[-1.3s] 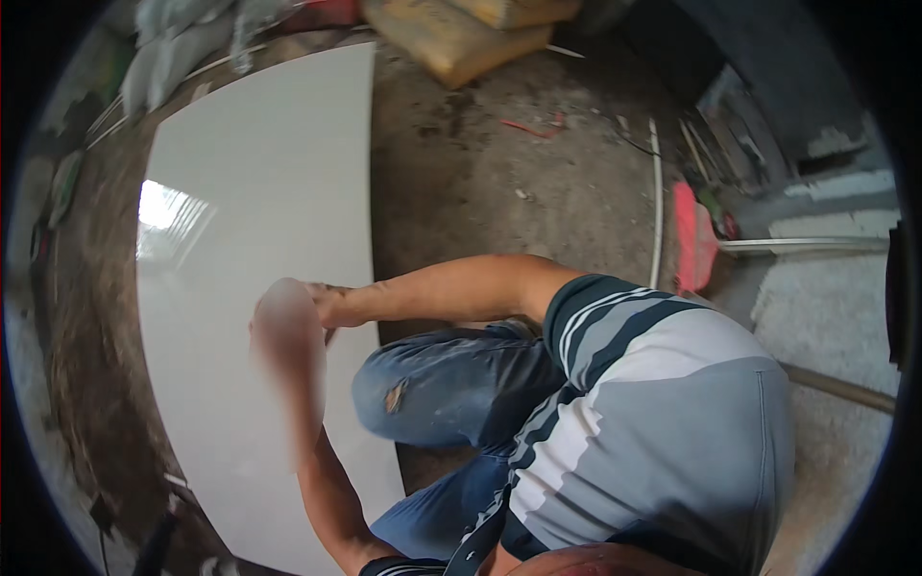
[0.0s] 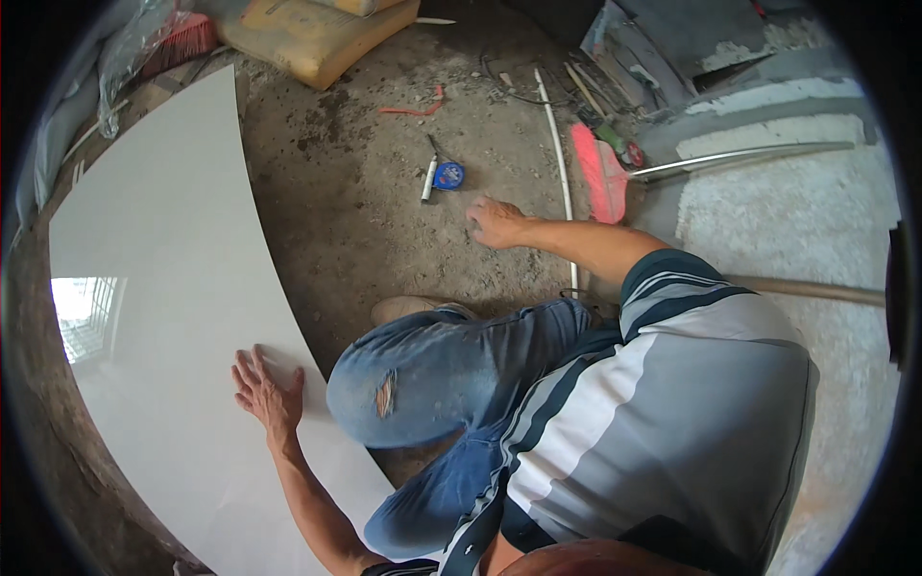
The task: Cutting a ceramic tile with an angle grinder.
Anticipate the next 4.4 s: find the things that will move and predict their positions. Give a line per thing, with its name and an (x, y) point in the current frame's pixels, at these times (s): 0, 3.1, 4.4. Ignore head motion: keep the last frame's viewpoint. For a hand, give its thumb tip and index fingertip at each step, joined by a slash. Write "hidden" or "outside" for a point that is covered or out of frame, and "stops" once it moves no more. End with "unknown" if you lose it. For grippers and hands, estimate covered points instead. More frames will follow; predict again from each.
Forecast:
green angle grinder with black cord: (611, 138) outside hidden
left hand: (296, 375)/(252, 352) (765, 8)/(748, 5) unknown
right hand: (477, 234)/(471, 218) (858, 142)/(858, 129) unknown

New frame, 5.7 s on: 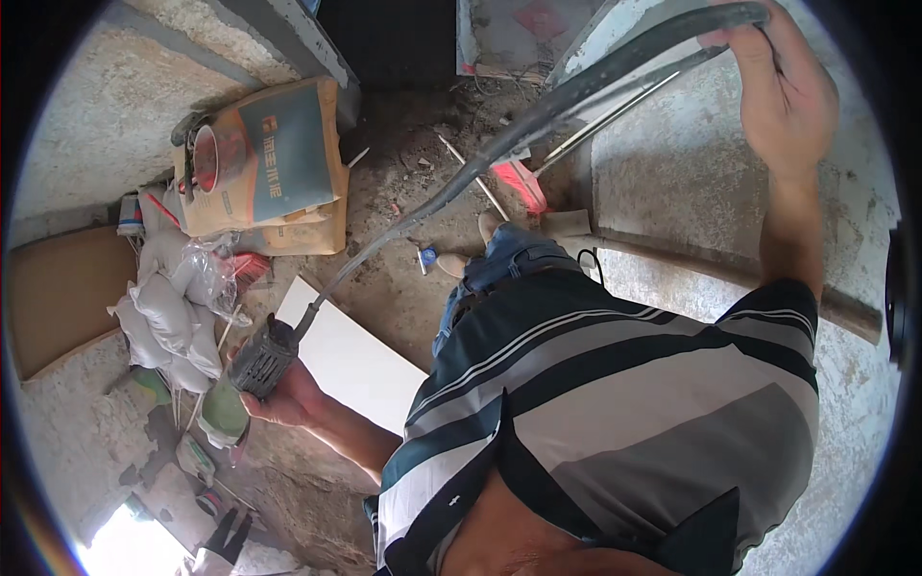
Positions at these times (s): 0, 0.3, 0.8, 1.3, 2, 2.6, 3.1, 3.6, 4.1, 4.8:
green angle grinder with black cord: (248, 377) (266, 409) (352, 493) (398, 541) (394, 478) (381, 377) (383, 391) (391, 388) (393, 387) (389, 377)
white power strip: (482, 189) (482, 189) (482, 189) (482, 189) (482, 189) (503, 168) (409, 274) (454, 267) stops
left hand: (244, 404)/(226, 359) (265, 427)/(247, 387) (352, 516)/(324, 482) (407, 551)/(373, 529) (403, 470)/(390, 455) (391, 377)/(381, 368) (391, 391)/(380, 378) (396, 391)/(383, 381) (397, 391)/(384, 379) (392, 384)/(381, 369)
right hand: (738, 22)/(717, 14) (495, 58)/(489, 38) (173, 375)/(142, 350) (240, 390)/(229, 375) (499, 263)/(491, 265) (512, 162)/(513, 151) (424, 247)/(424, 242) (397, 242)/(395, 236) (439, 228)/(435, 219) (615, 252)/(611, 244)

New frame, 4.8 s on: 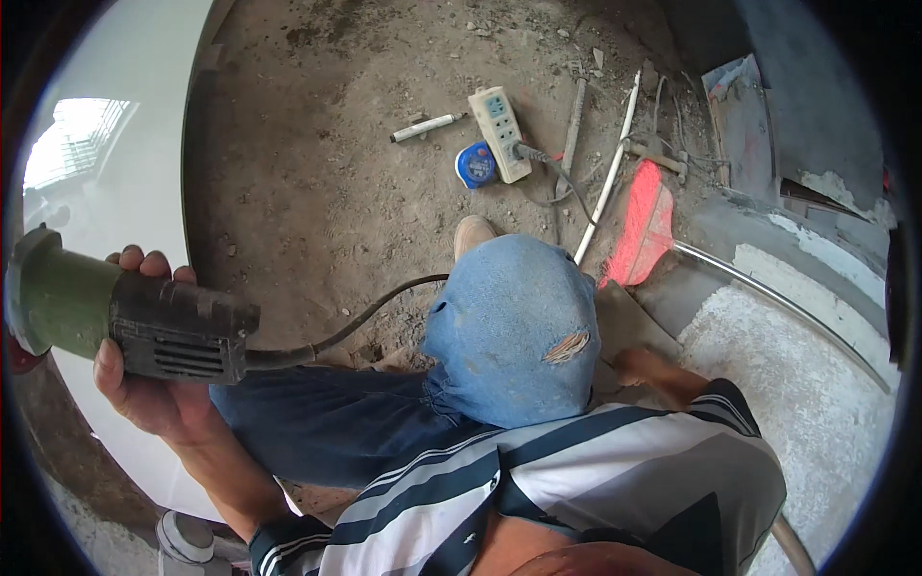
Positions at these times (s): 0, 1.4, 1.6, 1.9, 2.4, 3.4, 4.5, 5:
green angle grinder with black cord: (115, 314) (113, 341) (109, 341) (112, 334) (137, 347) (96, 377) (118, 329) (136, 322)
left hand: (105, 359)/(117, 261) (113, 385)/(126, 275) (111, 388)/(119, 281) (116, 384)/(122, 277) (165, 309)/(204, 221) (103, 407)/(116, 293) (121, 374)/(128, 273) (138, 366)/(165, 272)
right hand: (619, 376)/(615, 361) (577, 238)/(588, 241) (577, 231)/(579, 224) (601, 246)/(600, 237) (605, 259)/(588, 256) (563, 230)/(560, 228) (577, 247)/(585, 239) (573, 248)/(577, 245)

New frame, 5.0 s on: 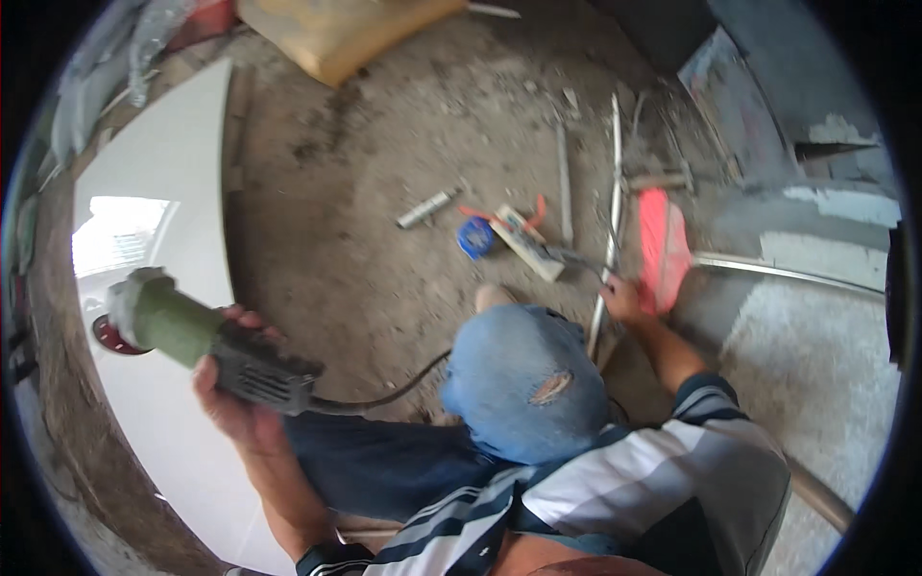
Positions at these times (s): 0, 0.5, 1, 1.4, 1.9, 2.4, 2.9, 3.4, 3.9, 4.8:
green angle grinder with black cord: (206, 343) (209, 315) (207, 316) (193, 331) (197, 324) (198, 335) (205, 339) (208, 345) (218, 330) (197, 321)
left hand: (204, 369)/(228, 316) (223, 327)/(250, 282) (224, 323)/(247, 282) (195, 355)/(216, 310) (190, 347)/(219, 295) (189, 356)/(214, 303) (192, 363)/(215, 307) (197, 372)/(214, 308) (228, 357)/(255, 318) (221, 347)/(241, 318)
right hand: (597, 287)/(601, 284) (707, 279)/(716, 279) (663, 342)/(667, 348) (570, 324)/(576, 324) (644, 347)/(635, 342) (537, 301)/(545, 296) (543, 237)/(552, 235) (540, 215)/(545, 209) (545, 243)/(544, 239) (540, 245)/(538, 240)

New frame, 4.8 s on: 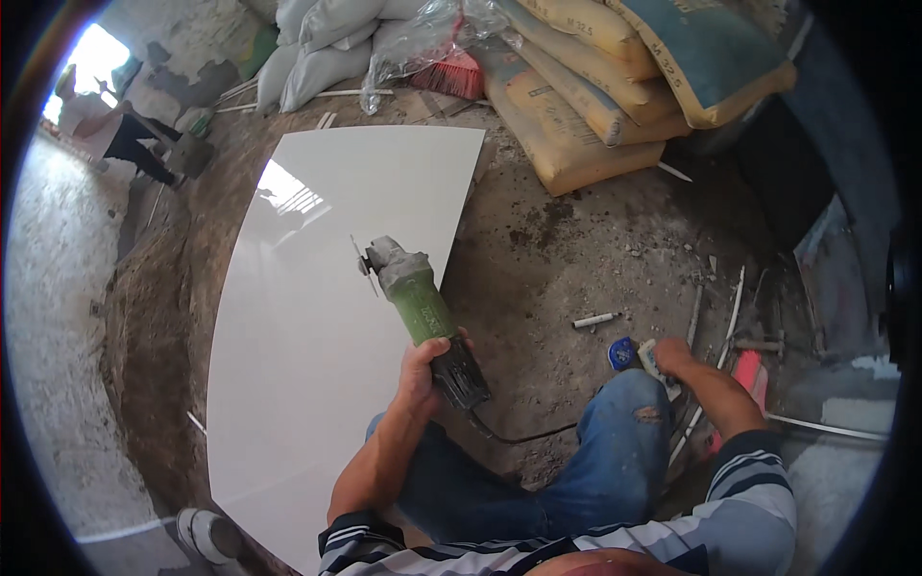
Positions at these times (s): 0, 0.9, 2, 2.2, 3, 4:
green angle grinder with black cord: (422, 314) (309, 315) (245, 536) (241, 528) (239, 508) (251, 522)
left hand: (441, 343)/(458, 330) (331, 318)/(335, 298) (245, 530)/(246, 516) (244, 522)/(243, 511) (241, 503)/(244, 500) (245, 510)/(249, 507)
right hand: (664, 365)/(663, 361) (357, 339)/(334, 292) (316, 470)/(301, 450) (308, 411)/(294, 393) (317, 359)/(300, 351) (299, 524)/(308, 513)

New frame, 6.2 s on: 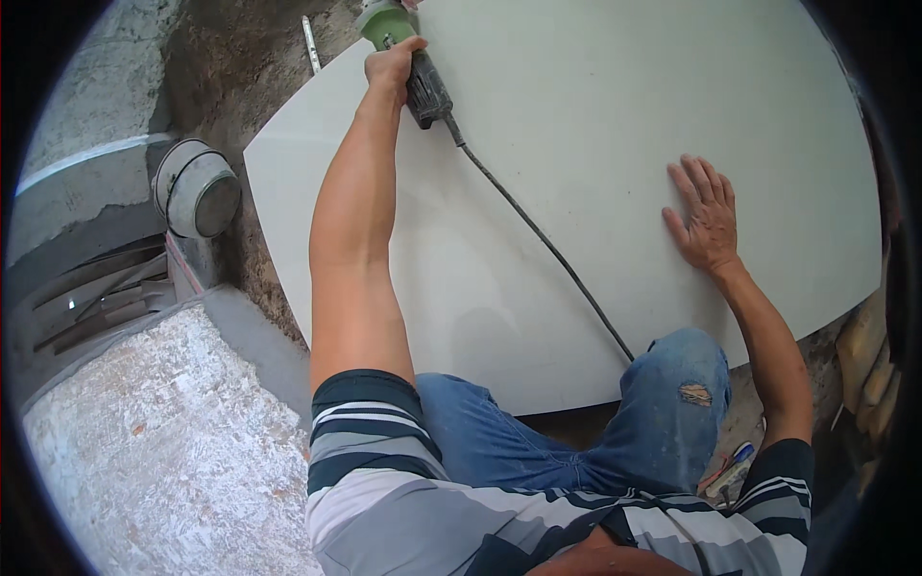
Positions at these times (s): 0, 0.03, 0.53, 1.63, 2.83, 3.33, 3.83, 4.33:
left hand: (422, 41)/(413, 50) (423, 41)/(415, 50) (422, 41)/(413, 50) (421, 41)/(410, 50) (410, 22)/(413, 37) unknown

